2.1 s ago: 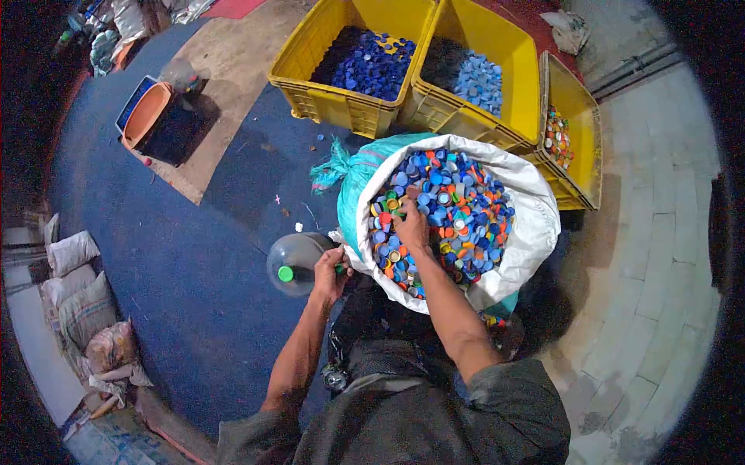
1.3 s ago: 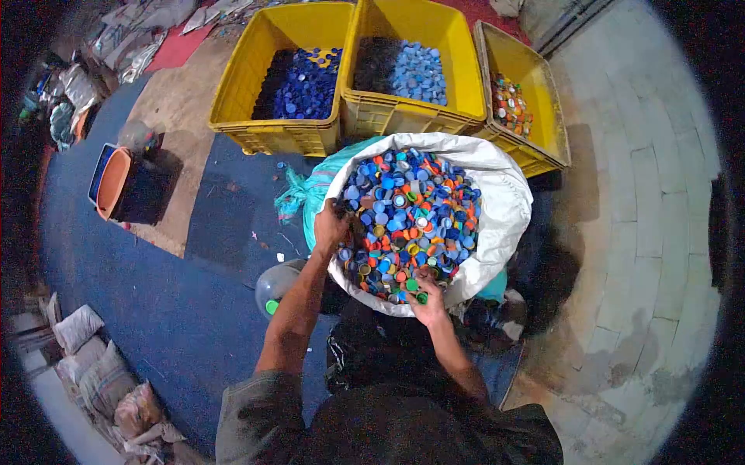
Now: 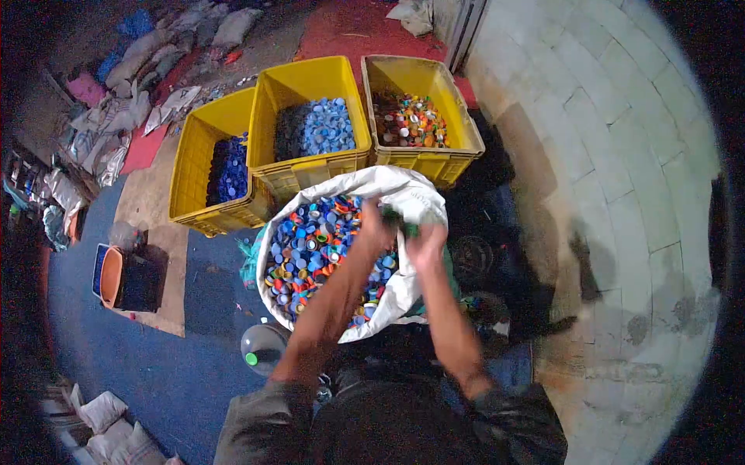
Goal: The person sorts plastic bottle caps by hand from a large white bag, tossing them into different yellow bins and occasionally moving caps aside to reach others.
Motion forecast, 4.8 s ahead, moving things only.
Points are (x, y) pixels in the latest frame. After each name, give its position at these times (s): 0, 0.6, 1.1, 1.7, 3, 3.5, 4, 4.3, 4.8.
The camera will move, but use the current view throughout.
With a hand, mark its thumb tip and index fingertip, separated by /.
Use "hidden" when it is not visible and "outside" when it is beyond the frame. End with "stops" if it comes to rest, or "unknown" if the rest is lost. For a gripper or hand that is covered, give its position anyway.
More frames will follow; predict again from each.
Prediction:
handful of orange bottle caps: hidden hidden hidden hidden (319, 314) (303, 345) (293, 314) hidden hidden
handful of orange bottle caps: hidden hidden (332, 316) (340, 311) (361, 310) (339, 293) (343, 303) (355, 316) (350, 320)
left hand: (375, 191)/(395, 198) (297, 280)/(299, 284) (320, 345)/(316, 344) (318, 338)/(314, 337) (321, 313)/(320, 311) (295, 335)/(300, 338) (298, 311)/(290, 309) (299, 309)/(289, 304) (302, 306)/(291, 299)
right hand: (435, 217)/(423, 206) (382, 264)/(386, 256) (335, 324)/(333, 305) (336, 314)/(339, 300) (354, 304)/(358, 304) (331, 295)/(339, 292) (339, 291)/(337, 295) (352, 305)/(351, 307) (345, 310)/(345, 311)

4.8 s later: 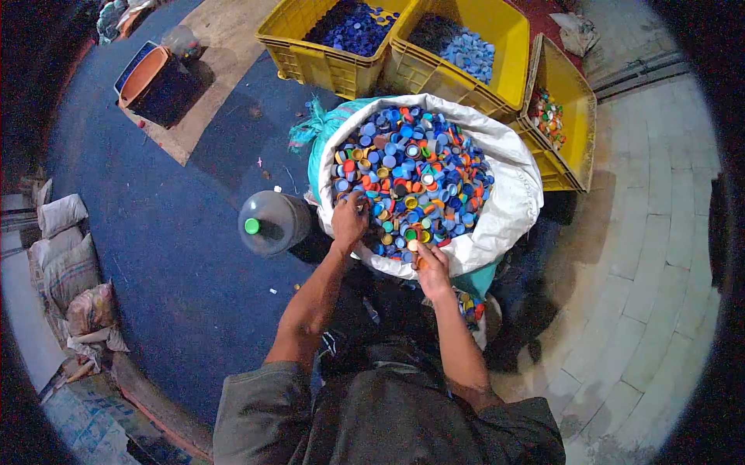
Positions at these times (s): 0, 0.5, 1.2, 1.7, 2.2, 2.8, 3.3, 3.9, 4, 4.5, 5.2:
handful of orange bottle caps: hidden hidden hidden hidden hidden (382, 208) (451, 221) hidden hidden hidden hidden
handful of orange bottle caps: (419, 258) (414, 260) (412, 260) (413, 259) (412, 257) (436, 243) (480, 247) hidden hidden hidden hidden
left hand: (366, 208)/(360, 193) (366, 201)/(356, 190) (365, 201)/(355, 192) (367, 201)/(355, 192) (365, 199)/(354, 192) (368, 196)/(381, 194) (454, 211)/(460, 212) (554, 79)/(551, 97) (495, 100)/(499, 108) (344, 231)/(344, 241) (342, 221)/(349, 222)
right hand: (421, 244)/(418, 245) (416, 247)/(411, 247) (414, 249)/(410, 248) (413, 249)/(411, 249) (415, 246)/(411, 245) (447, 235)/(439, 229) (492, 246)/(483, 236) (593, 194)/(586, 183) (554, 203)/(554, 197) (424, 259)/(436, 255) (430, 263)/(424, 253)

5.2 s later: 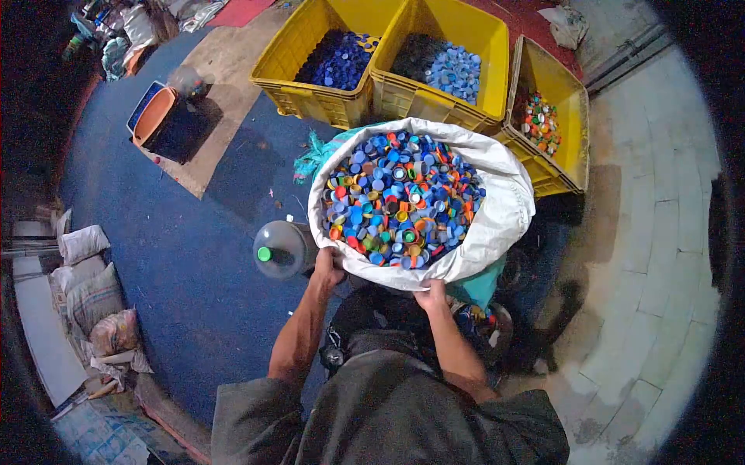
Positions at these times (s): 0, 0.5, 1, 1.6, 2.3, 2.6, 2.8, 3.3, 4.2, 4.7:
left hand: (338, 246)/(344, 246) (338, 243)/(350, 232) (344, 252)/(353, 243) (360, 252)/(371, 255) (366, 272)/(359, 270) (365, 268)/(354, 266) (347, 267)/(330, 272) (354, 248)/(336, 236) (329, 240)/(349, 238) (335, 240)/(344, 243)
right hand: (424, 279)/(420, 270) (431, 263)/(421, 254) (435, 265)/(426, 254) (438, 268)/(427, 262) (453, 276)/(445, 262) (468, 269)/(477, 264) (461, 265)/(493, 255) (391, 231)/(398, 218) (456, 266)/(447, 255) (443, 247)/(434, 240)

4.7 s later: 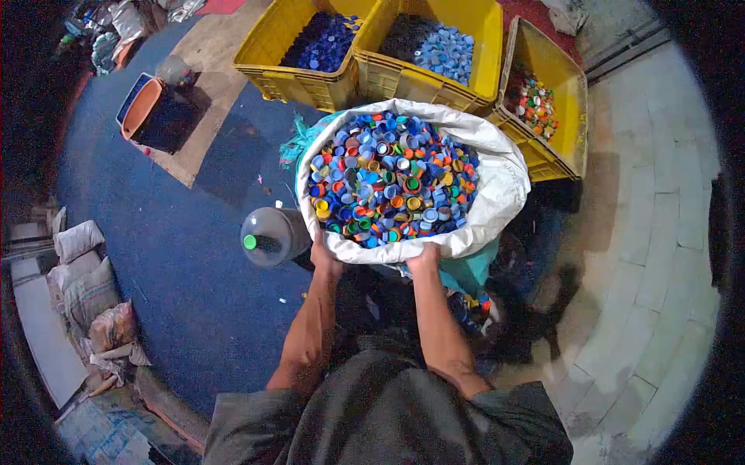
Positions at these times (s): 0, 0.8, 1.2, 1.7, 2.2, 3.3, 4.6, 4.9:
left hand: (317, 227)/(328, 229) (323, 226)/(337, 218) (332, 222)/(328, 235) (327, 226)/(327, 235) (333, 236)/(311, 227) (353, 233)/(342, 236) (357, 178)/(369, 178) (359, 180)/(360, 186)
right hand: (430, 233)/(421, 226) (411, 249)/(409, 244) (421, 242)/(408, 238) (446, 255)/(455, 259) (369, 245)/(374, 230) (395, 229)/(412, 229) (410, 193)/(402, 190) (402, 191)/(397, 184)

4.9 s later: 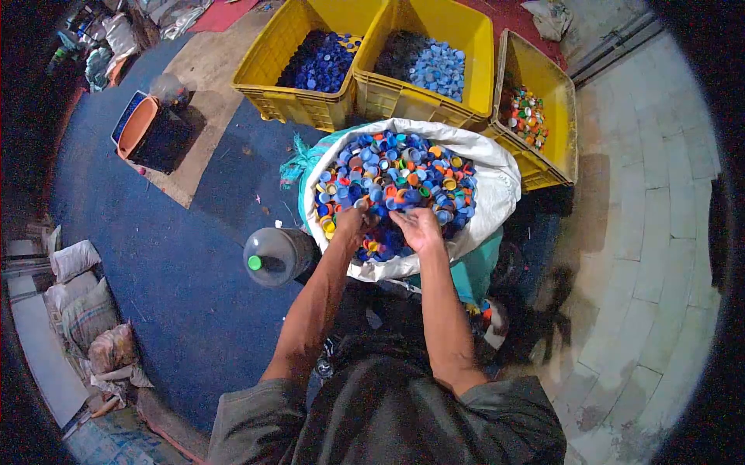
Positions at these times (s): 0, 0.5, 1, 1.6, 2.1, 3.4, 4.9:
handful of dark blue bottle caps: hidden hidden (317, 234) (320, 222) hidden (308, 245) (334, 211)
handful of dark blue bottle caps: hidden hidden (370, 217) (353, 195) (393, 233) (359, 196) (385, 218)
left hand: (366, 200)/(367, 205) (335, 215)/(346, 218) (325, 230)/(317, 231) (330, 220)/(318, 208) (349, 213)/(333, 193) (310, 225)/(312, 231) (335, 200)/(339, 195)
right hand: (408, 209)/(403, 202) (391, 237)/(395, 228) (368, 219)/(371, 209) (352, 204)/(354, 181) (405, 226)/(403, 219) (348, 199)/(360, 186) (394, 213)/(385, 206)

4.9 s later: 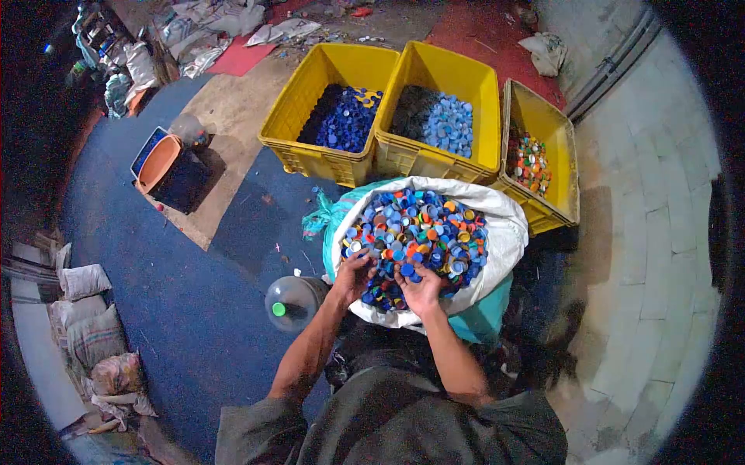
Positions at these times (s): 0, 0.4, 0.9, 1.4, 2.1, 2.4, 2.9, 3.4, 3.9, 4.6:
handful of dark blue bottle caps: (365, 266) (352, 242) hidden hidden hidden hidden hidden hidden hidden hidden
handful of dark blue bottle caps: (411, 272) (386, 251) hidden hidden hidden hidden hidden hidden hidden hidden
handful of light blue bottle caps: hidden hidden hidden hidden (384, 270) (382, 273) (341, 294) hidden hidden (378, 262)
handful of light blue bottle caps: hidden hidden hidden hidden hidden hidden (399, 259) (396, 257) (413, 271) (443, 289)
left hand: (367, 256)/(369, 252) (344, 224)/(357, 227) (305, 166)/(329, 175) (369, 273)/(361, 265) (393, 270)/(382, 261) (387, 269)/(380, 262) (337, 286)/(344, 282) (355, 291)/(350, 292) (385, 275)/(370, 266) (385, 260)/(385, 259)
right hand: (419, 268)/(411, 261) (394, 250)/(388, 241) (404, 178)/(401, 171) (431, 292)/(435, 284) (429, 315)/(433, 306) (422, 308)/(427, 299) (401, 267)/(404, 251) (396, 264)/(394, 244) (415, 269)/(413, 265) (451, 283)/(442, 280)

